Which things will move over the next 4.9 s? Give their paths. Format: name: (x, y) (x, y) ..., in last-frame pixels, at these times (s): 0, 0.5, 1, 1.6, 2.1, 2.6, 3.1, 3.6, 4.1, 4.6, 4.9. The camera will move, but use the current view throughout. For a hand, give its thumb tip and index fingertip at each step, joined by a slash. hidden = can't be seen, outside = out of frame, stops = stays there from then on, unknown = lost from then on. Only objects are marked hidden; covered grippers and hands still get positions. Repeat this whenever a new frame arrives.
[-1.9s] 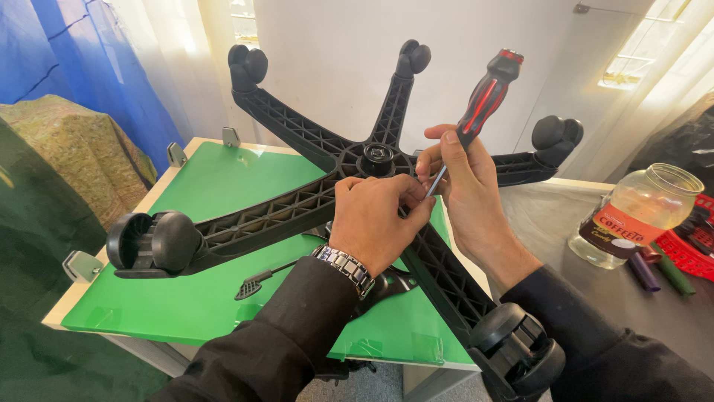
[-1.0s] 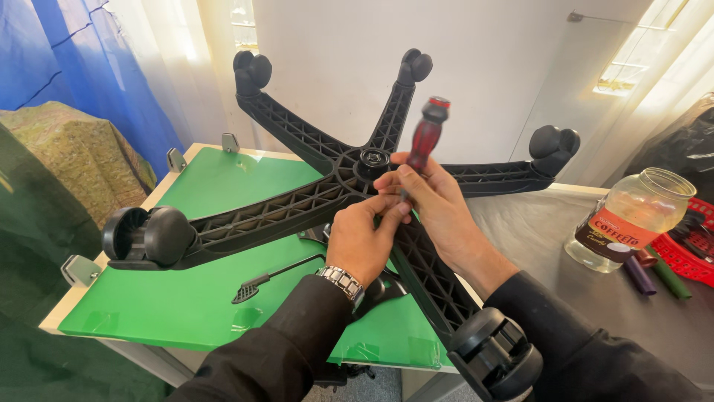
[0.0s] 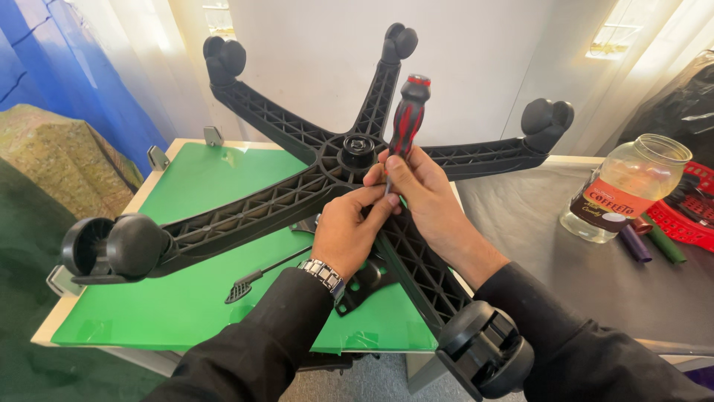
right hand: (392, 155)/(379, 159) (381, 160)/(379, 160) (401, 158)/(378, 154) (383, 158)/(383, 158) (397, 157)/(377, 159) (383, 165)/(369, 172) (387, 165)/(381, 155) stops

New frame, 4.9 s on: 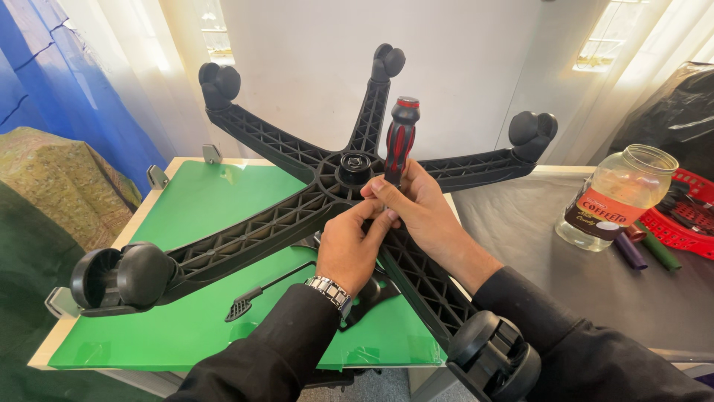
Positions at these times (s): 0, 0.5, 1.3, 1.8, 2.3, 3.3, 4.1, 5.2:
red and black screwdriver: (397, 148) (393, 146) (388, 145) (388, 146) (400, 148) (388, 146) (403, 109) (373, 134)
left hand: (393, 210)/(395, 211) (389, 211)/(393, 216) (387, 211)/(392, 211) (394, 210)/(391, 216) (390, 211)/(392, 210) (385, 210)/(390, 208) (338, 175)/(344, 171) (353, 191)/(345, 189)
right hand: (380, 178)/(376, 178) (395, 178)/(374, 172) (393, 178)/(372, 182) (381, 175)/(376, 182) (379, 178)/(378, 175) (389, 174)/(375, 178) (386, 120)/(378, 123) (349, 149)/(350, 160)

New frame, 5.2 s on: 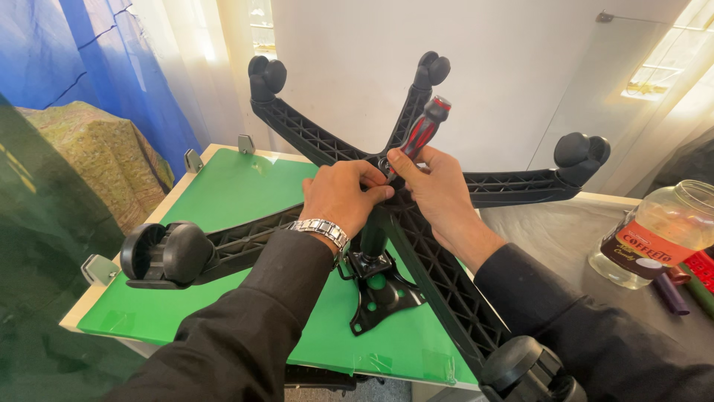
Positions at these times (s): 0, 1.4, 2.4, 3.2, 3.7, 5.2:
left hand: (389, 193)/(381, 191) (398, 192)/(385, 185) (390, 186)/(380, 178) (389, 184)/(382, 175) (396, 196)/(382, 188) (395, 191)/(385, 189)
right hand: (391, 151)/(389, 162) (390, 165)/(402, 154) (394, 165)/(393, 149) (393, 167)/(393, 147) (386, 166)/(398, 157) (382, 170)/(397, 162)

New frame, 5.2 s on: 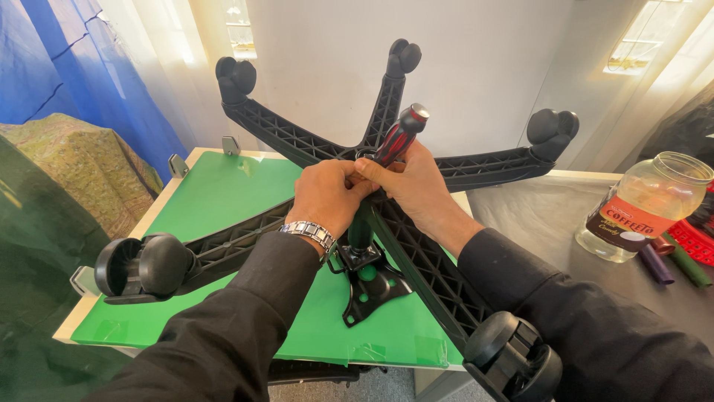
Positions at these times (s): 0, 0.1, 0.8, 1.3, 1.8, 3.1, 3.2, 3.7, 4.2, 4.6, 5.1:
right hand: (360, 164)/(375, 155) (364, 164)/(369, 150) (366, 164)/(365, 148) (362, 164)/(369, 150) (368, 162)/(368, 144) (355, 163)/(368, 175) (365, 163)/(367, 154) (358, 165)/(368, 163) (363, 163)/(363, 150) (360, 163)/(363, 156) (359, 162)/(371, 160)

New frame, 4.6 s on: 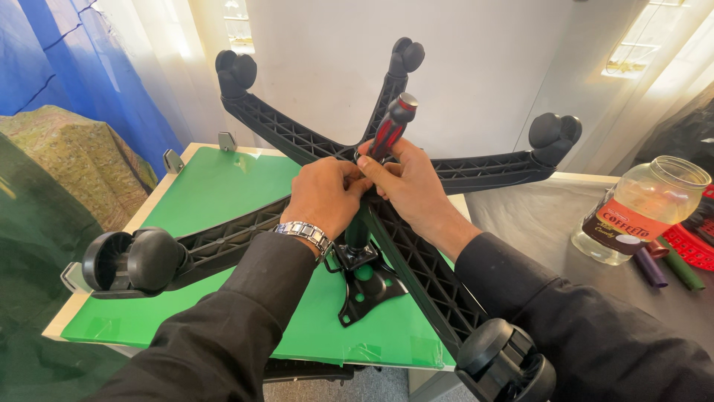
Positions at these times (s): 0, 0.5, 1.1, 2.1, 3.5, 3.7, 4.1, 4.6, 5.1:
right hand: (360, 162)/(362, 155) (358, 160)/(370, 159) (360, 161)/(368, 154) (358, 163)/(368, 155) (362, 162)/(360, 155) (358, 162)/(363, 158) (360, 164)/(361, 148) (354, 163)/(365, 171) (359, 164)/(358, 157)

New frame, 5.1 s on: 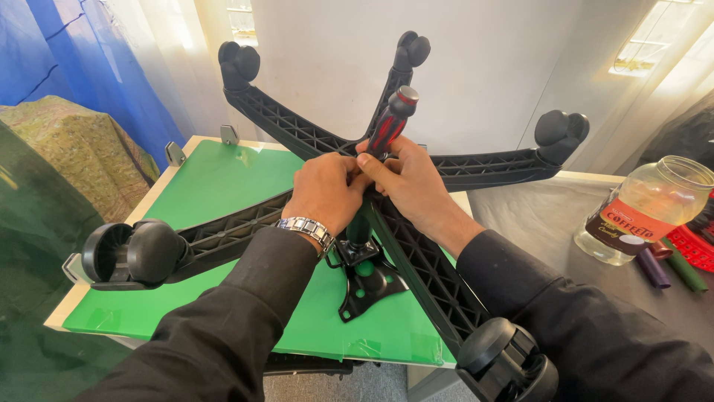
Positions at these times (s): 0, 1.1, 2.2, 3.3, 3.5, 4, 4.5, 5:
right hand: (361, 159)/(360, 152) (361, 159)/(360, 148) (355, 159)/(368, 150) (362, 156)/(366, 151) (364, 155)/(363, 145) (361, 159)/(371, 155) (365, 159)/(375, 154) (363, 156)/(365, 159)

